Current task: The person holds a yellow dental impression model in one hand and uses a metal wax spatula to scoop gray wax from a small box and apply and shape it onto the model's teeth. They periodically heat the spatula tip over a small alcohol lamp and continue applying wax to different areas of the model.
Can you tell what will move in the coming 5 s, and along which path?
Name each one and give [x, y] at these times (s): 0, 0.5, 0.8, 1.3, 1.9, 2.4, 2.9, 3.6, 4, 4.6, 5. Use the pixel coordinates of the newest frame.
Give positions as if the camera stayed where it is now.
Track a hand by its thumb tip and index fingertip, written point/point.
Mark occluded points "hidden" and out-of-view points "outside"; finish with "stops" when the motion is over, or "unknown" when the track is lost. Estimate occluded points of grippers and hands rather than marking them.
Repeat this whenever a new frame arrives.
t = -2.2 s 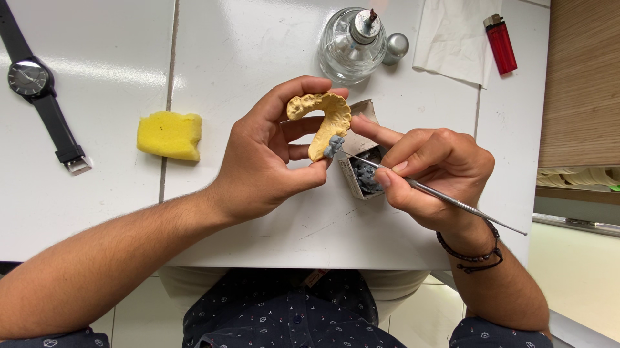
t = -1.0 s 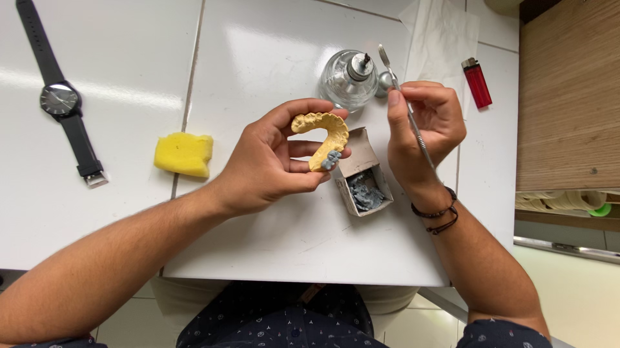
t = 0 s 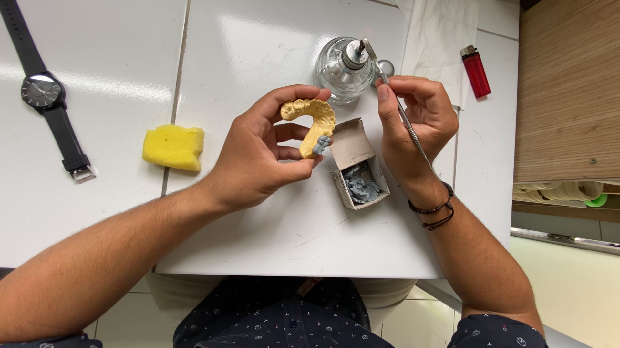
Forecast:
yellow dental model: [322, 119] [309, 111] [311, 112] [310, 115] [314, 123] [317, 128] [317, 129] [317, 129] [317, 129] [318, 128] [329, 134]
metal wax spatula: [400, 110] [437, 110] [438, 163] [432, 158] [422, 152] [414, 181] [414, 181] [413, 182] [413, 181] [425, 177] [428, 104]
left hand: [315, 162]/[320, 92] [309, 153]/[305, 82] [310, 155]/[307, 83] [310, 157]/[308, 85] [311, 161]/[318, 94] [312, 165]/[325, 101] [312, 163]/[325, 102] [311, 164]/[325, 102] [311, 165]/[325, 102] [314, 167]/[323, 101] [313, 177]/[329, 107]
right hand: [384, 90]/[395, 84] [403, 102]/[410, 100] [401, 183]/[415, 178] [392, 177]/[405, 172] [380, 148]/[397, 148] [357, 163]/[371, 169] [357, 161]/[369, 169] [355, 163]/[370, 171] [354, 163]/[369, 170] [367, 157]/[383, 159] [414, 89]/[416, 77]

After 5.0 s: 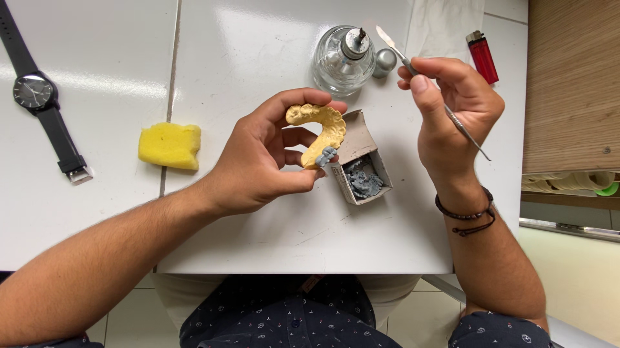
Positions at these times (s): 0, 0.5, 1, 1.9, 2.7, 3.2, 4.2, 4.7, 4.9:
yellow dental model: [330, 128] [329, 122] [327, 121] [326, 120] [323, 118] [324, 121] [318, 124] stops
metal wax spatula: [433, 94] [419, 88] [423, 92] [429, 86] [440, 154] [456, 127] [414, 188] stops
left hand: [315, 172]/[330, 100] [313, 167]/[326, 95] [312, 167]/[325, 94] [312, 166]/[321, 94] [311, 164]/[318, 92] [315, 165]/[321, 96] [317, 157]/[323, 95] stops
right hand: [418, 79]/[419, 66] [399, 76]/[404, 65] [405, 74]/[409, 67] [405, 77]/[416, 72] [401, 175]/[413, 168] [433, 125]/[430, 125] [353, 170]/[370, 176] stops

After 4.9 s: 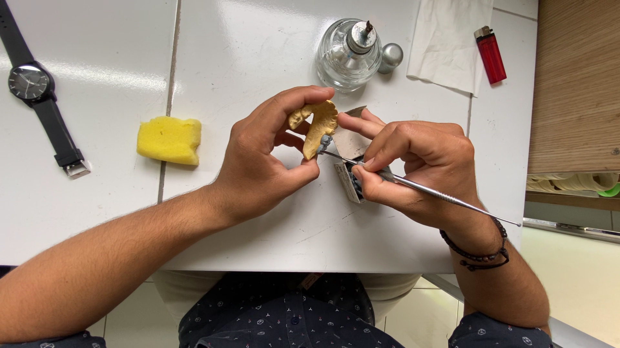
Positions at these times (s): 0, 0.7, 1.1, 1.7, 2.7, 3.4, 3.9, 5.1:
yellow dental model: [321, 121] [320, 121] [321, 122] [320, 121] [321, 122] [321, 122] [324, 121] [342, 153]
metal wax spatula: [418, 188] [418, 187] [420, 186] [416, 190] [420, 186] [419, 186] [436, 175] [444, 95]
left hand: [317, 156]/[326, 91] [316, 155]/[326, 91] [318, 155]/[328, 91] [316, 155]/[327, 92] [316, 157]/[328, 93] [315, 157]/[328, 93] [319, 162]/[327, 91] [297, 190]/[347, 122]
right hand: [356, 167]/[373, 171] [355, 168]/[372, 171] [357, 165]/[374, 169] [357, 168]/[374, 174] [359, 164]/[375, 168] [358, 164]/[373, 168] [381, 151]/[398, 156] [429, 77]/[425, 67]

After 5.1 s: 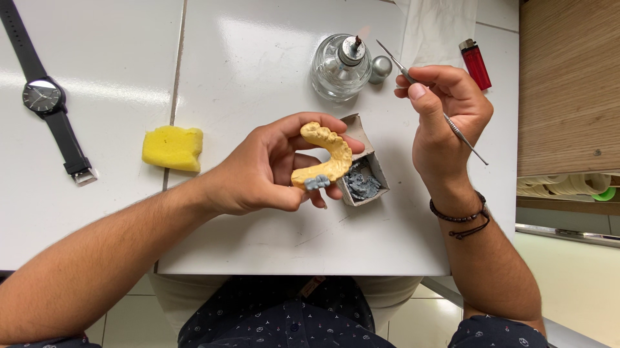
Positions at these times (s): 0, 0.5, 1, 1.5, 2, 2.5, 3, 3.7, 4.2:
yellow dental model: [337, 159] [341, 165] [342, 164] [341, 163] [342, 163] [336, 143] [328, 132] [325, 138] [324, 139]
metal wax spatula: [433, 102] [430, 100] [428, 99] [428, 99] [427, 99] [420, 97] [440, 89] [435, 93] [431, 93]
left hand: [295, 195]/[342, 129] [300, 202]/[348, 140] [301, 203]/[350, 136] [299, 199]/[348, 136] [300, 199]/[348, 133] [305, 182]/[337, 114] [307, 170]/[324, 108] [307, 162]/[328, 114] [307, 162]/[328, 114]
right hand: [418, 86]/[414, 77] [414, 83]/[416, 77] [411, 82]/[416, 74] [410, 82]/[416, 73] [408, 81]/[413, 74] [395, 83]/[405, 74] [449, 80]/[416, 78] [444, 82]/[409, 82] [465, 89]/[406, 83]

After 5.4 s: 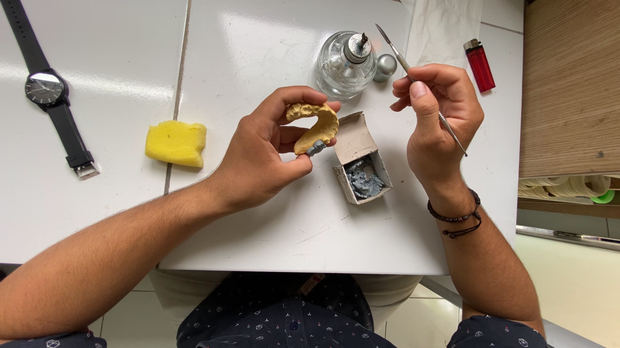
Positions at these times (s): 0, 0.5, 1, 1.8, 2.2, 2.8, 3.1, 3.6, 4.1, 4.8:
yellow dental model: [325, 124] [329, 134] [336, 157] [343, 155] [349, 149] [339, 142] [343, 131] [333, 128] [325, 138] [318, 132]
metal wax spatula: [422, 91] [419, 102] [380, 145] [392, 141] [394, 130] [388, 132] [396, 141] [388, 130] [390, 121] [381, 129]
left hand: [306, 156]/[323, 99] [310, 158]/[335, 105] [323, 166]/[343, 122] [319, 173]/[347, 133] [320, 177]/[343, 114] [307, 151]/[327, 98] [326, 155]/[326, 90] [316, 135]/[318, 74] [315, 128]/[339, 107] [305, 117]/[333, 115]
right hand: [420, 85]/[415, 79] [437, 119]/[404, 103] [346, 162]/[371, 158] [349, 150]/[380, 149] [354, 142]/[378, 132] [355, 136]/[371, 129] [353, 138]/[366, 131] [355, 138]/[373, 128] [350, 138]/[372, 122] [339, 142]/[363, 131]

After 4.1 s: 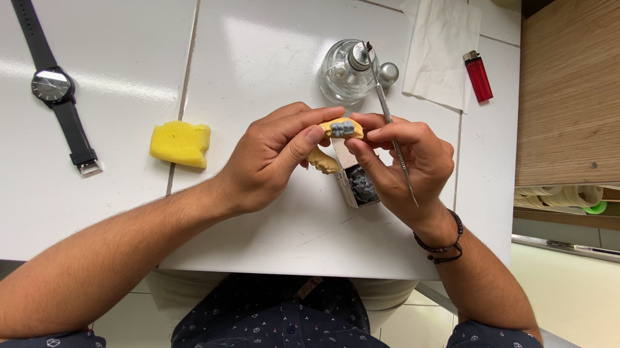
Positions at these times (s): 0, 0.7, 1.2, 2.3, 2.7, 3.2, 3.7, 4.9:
yellow dental model: [327, 142] [320, 137] [318, 137] [308, 122] [326, 121] [336, 138] [326, 126] [317, 115]
metal wax spatula: [391, 128] [382, 135] [381, 136] [402, 108] [402, 107] [401, 107] [400, 107] [444, 155]
left hand: [317, 133]/[341, 113] [308, 121]/[335, 120] [307, 122]/[333, 118] [297, 104]/[323, 100] [315, 120]/[327, 93] [332, 157]/[333, 107] [323, 146]/[307, 98] [317, 137]/[301, 69]
right hand: [352, 143]/[374, 128] [340, 146]/[364, 136] [341, 149]/[364, 137] [400, 100]/[395, 89] [402, 100]/[398, 88] [401, 101]/[397, 89] [397, 100]/[393, 88] [399, 174]/[418, 168]

